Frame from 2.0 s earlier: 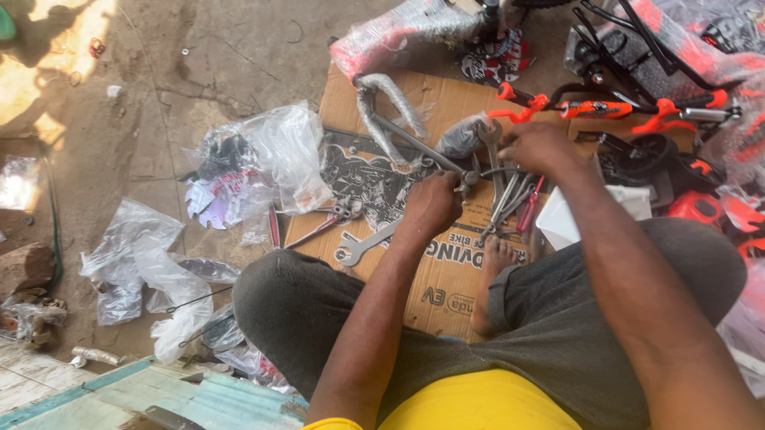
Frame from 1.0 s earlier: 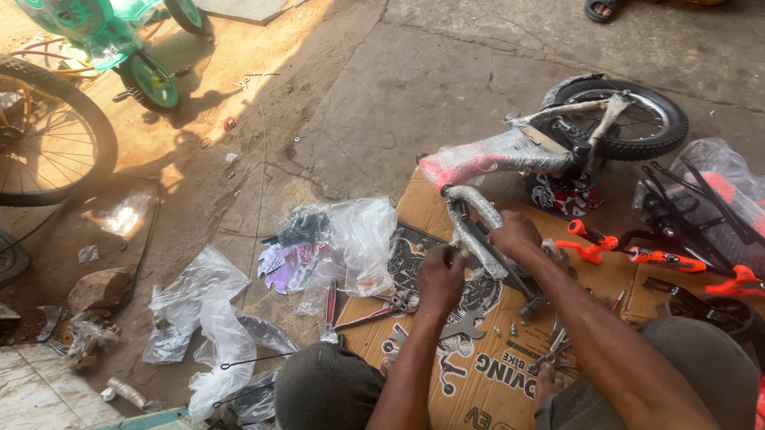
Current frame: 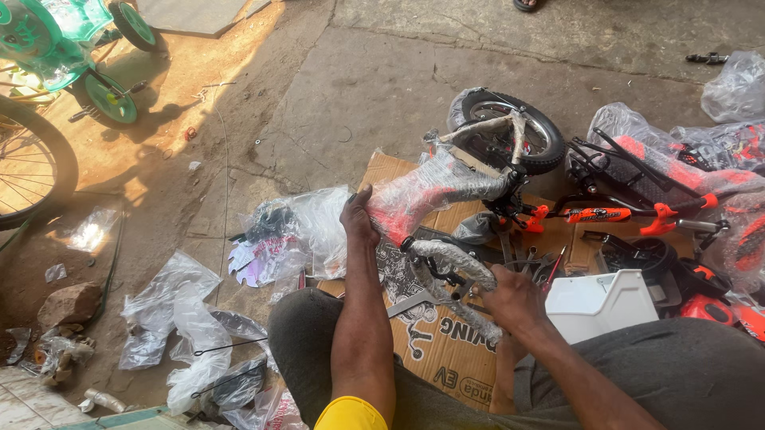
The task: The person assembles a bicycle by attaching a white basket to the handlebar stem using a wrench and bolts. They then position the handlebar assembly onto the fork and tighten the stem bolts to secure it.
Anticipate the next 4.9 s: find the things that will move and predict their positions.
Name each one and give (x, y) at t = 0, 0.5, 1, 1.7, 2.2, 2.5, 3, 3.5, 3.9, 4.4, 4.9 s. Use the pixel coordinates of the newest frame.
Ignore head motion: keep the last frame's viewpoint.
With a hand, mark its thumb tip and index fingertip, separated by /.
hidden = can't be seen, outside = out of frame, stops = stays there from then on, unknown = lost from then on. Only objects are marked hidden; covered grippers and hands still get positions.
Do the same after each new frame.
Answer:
plastic-wrapped orange bicycle frame with fork and rear wheel: (442, 182) (432, 112) (342, 161) (357, 130) (362, 138) (366, 144) (370, 147) (367, 134) (349, 123) (350, 130) (353, 146)
black headset locknut: (407, 138) (433, 134) (302, 184) (335, 94) (349, 107) (355, 110) (359, 111) (351, 99) (317, 98) (318, 107) (330, 118)
left hand: (367, 183)/(369, 181) (457, 134)/(438, 134) (325, 177)/(310, 178) (366, 207)/(383, 217) (394, 216)/(388, 206) (387, 222)/(384, 213) (378, 206)/(389, 212) (366, 192)/(389, 207) (369, 182)/(410, 189) (393, 201)/(388, 227) (387, 215)/(389, 211)
right hand: (475, 288)/(487, 273) (505, 271)/(512, 264) (415, 286)/(417, 281) (418, 255)/(417, 245) (415, 253)/(415, 247) (410, 259)/(410, 252) (422, 236)/(435, 207) (405, 254)/(400, 276) (397, 252)/(395, 271) (441, 186)/(432, 213) (438, 202)/(428, 212)

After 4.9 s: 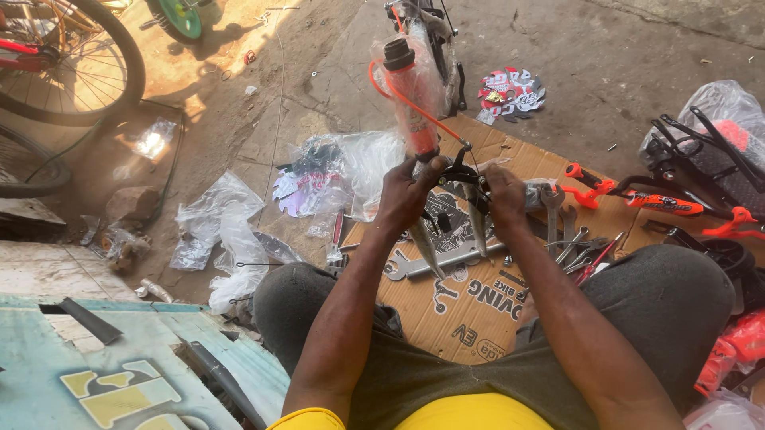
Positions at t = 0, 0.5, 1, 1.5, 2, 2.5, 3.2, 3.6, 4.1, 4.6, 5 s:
plastic-wrapped orange bicycle frame with fork and rear wheel: (418, 84) (487, 100) (478, 92) (483, 91) (489, 92) (499, 90) (487, 101) (494, 109) (472, 119) (464, 118) (462, 116)
black headset locknut: (397, 51) (523, 101) (501, 108) (522, 109) (534, 100) (543, 112) (526, 129) (532, 135) (493, 158) (480, 160) (479, 161)
left hand: (441, 163)/(441, 161) (486, 205)/(466, 210) (484, 206)/(468, 212) (493, 212)/(482, 208) (500, 210)/(487, 207) (512, 212)/(491, 214) (488, 225)/(470, 223) (481, 221)/(466, 223) (487, 232)/(473, 226) stops
right hand: (493, 161)/(480, 171) (487, 145)/(517, 165) (500, 171)/(497, 176) (508, 122)/(523, 141) (522, 105)/(537, 119) (553, 96)/(557, 102) (541, 118)/(532, 111) (548, 135)/(544, 120) (509, 145)/(507, 139) (498, 159)/(489, 151) (501, 177)/(496, 159)

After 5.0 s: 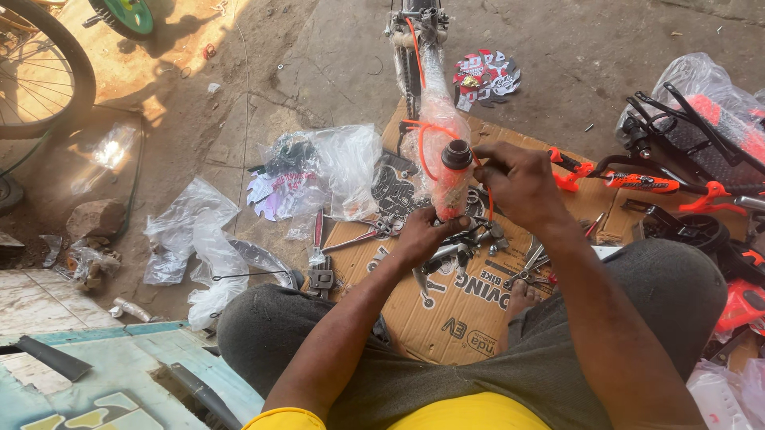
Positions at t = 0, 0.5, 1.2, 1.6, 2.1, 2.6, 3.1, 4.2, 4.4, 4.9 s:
plastic-wrapped orange bicycle frame with fork and rear wheel: (438, 107) (404, 112) (427, 100) (434, 100) (441, 100) (438, 104) (435, 132) (441, 132) stops
large double open-end steel wrench: (547, 213) (547, 213) (547, 213) (547, 213) (547, 213) (547, 213) (547, 213) hidden hidden (534, 193)
black headset locknut: (458, 152) (402, 158) (445, 146) (453, 147) (463, 149) (459, 142) (452, 184) (457, 188) (463, 189) (461, 202)
left hand: (467, 224)/(457, 221) (461, 211)/(453, 217) (466, 229)/(458, 217) (470, 232)/(461, 220) (472, 231)/(457, 222) (474, 222)/(453, 225) (465, 235)/(445, 231) (477, 201)/(441, 160) (491, 197)/(468, 168) (489, 206)/(465, 187)
right hand: (481, 170)/(474, 151) (473, 168)/(469, 142) (445, 168)/(434, 128) (457, 165)/(443, 131) (456, 171)/(442, 137) (449, 163)/(449, 128) (440, 202)/(449, 174) (466, 169)/(466, 173) (495, 193)/(498, 185) (525, 215)/(547, 194)

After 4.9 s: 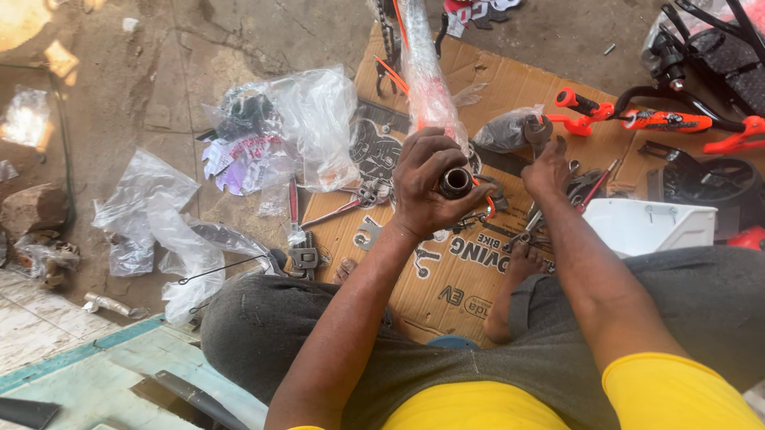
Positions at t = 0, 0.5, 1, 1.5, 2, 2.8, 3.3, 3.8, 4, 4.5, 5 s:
plastic-wrapped orange bicycle frame with fork and rear wheel: (427, 84) (426, 74) (422, 76) (423, 78) (433, 79) (446, 69) (469, 56) (436, 63) (435, 63) (434, 87) (439, 71)
large double open-end steel wrench: (540, 149) (567, 116) (574, 149) (531, 98) (516, 98) (526, 72) (442, 206) (589, 113) (575, 119) (445, 94) (552, 95)
black headset locknut: (455, 180) (467, 172) (460, 165) (467, 161) (482, 156) (499, 165) (545, 154) (473, 147) (476, 148) (481, 151) (474, 139)
left hand: (491, 184)/(460, 162) (490, 175)/(473, 154) (482, 170)/(466, 137) (483, 172)/(469, 141) (493, 197)/(429, 149) (471, 220)/(466, 190) (483, 208)/(480, 181) (450, 217)/(455, 190) (446, 210)/(448, 189) (445, 207)/(451, 188) (446, 204)/(451, 178)
right hand: (526, 161)/(551, 134) (558, 103)/(561, 96) (604, 103)/(608, 100) (550, 33)/(556, 40) (514, 8)/(518, 21) (496, 30)/(508, 31) (439, 208)/(423, 191) (613, 65)/(596, 70) (599, 68)/(583, 73) (416, 63)/(424, 61) (519, 92)/(523, 67)

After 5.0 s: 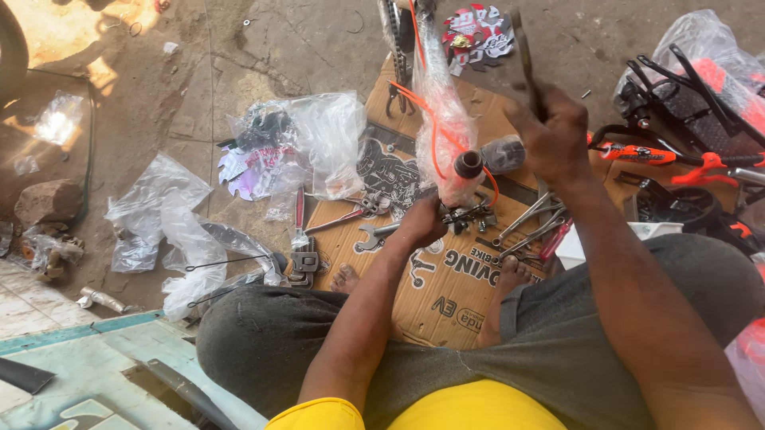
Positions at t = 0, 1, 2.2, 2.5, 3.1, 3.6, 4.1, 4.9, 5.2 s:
plastic-wrapped orange bicycle frame with fork and rear wheel: (440, 102) (438, 95) (426, 84) (421, 93) (425, 99) (428, 96) (430, 97) (426, 90) (425, 90)
black headset locknut: (470, 162) (466, 162) (444, 165) (438, 166) (445, 168) (447, 170) (447, 177) hidden hidden
left hand: (442, 221)/(448, 197) (470, 211)/(450, 205) (462, 201)/(442, 203) (451, 215)/(437, 202) (452, 215)/(432, 209) (420, 202)/(404, 167) (458, 192)/(450, 144) (455, 190)/(447, 141) (451, 188)/(445, 144)
right hand: (509, 113)/(513, 93) (457, 179)/(461, 150) (455, 144)/(458, 139) (443, 176)/(445, 157) (436, 172)/(429, 159) (439, 168)/(452, 160) (443, 173)/(422, 170) (452, 179)/(447, 178) (439, 172)/(447, 157)

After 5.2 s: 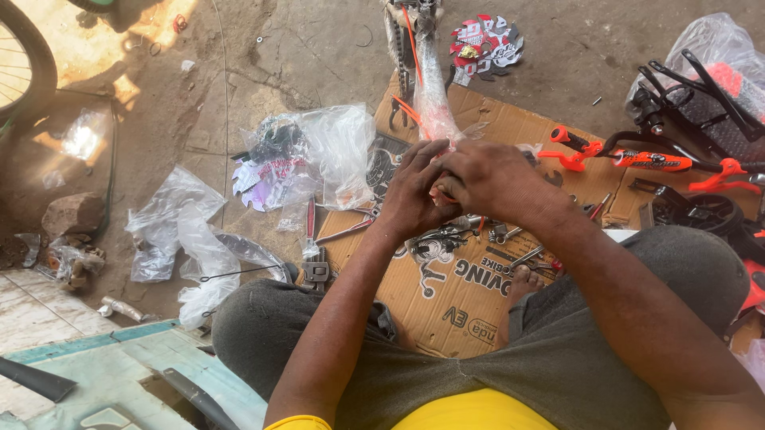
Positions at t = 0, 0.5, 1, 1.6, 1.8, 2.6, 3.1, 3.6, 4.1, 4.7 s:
black headset locknut: hidden hidden hidden (450, 186) (452, 191) hidden hidden hidden (556, 108) hidden
white plastic basket: (619, 236) (619, 236) (619, 236) (619, 236) (619, 236) (619, 236) (619, 236) (619, 236) (619, 236) (635, 276)
left hand: (459, 198)/(453, 155) (465, 200)/(454, 152) (467, 206)/(453, 158) (461, 202)/(455, 157) (465, 203)/(456, 159) (463, 203)/(453, 156) (466, 204)/(451, 157) (460, 206)/(453, 154) (470, 206)/(453, 158) (483, 190)/(465, 178)
right hand: (448, 183)/(456, 167) (443, 197)/(435, 190) (455, 193)/(438, 189) (450, 188)/(439, 172) (449, 202)/(438, 191) (438, 203)/(433, 188) (448, 199)/(460, 173) (450, 197)/(461, 170) (538, 132)/(534, 103) (680, 295)/(700, 305)

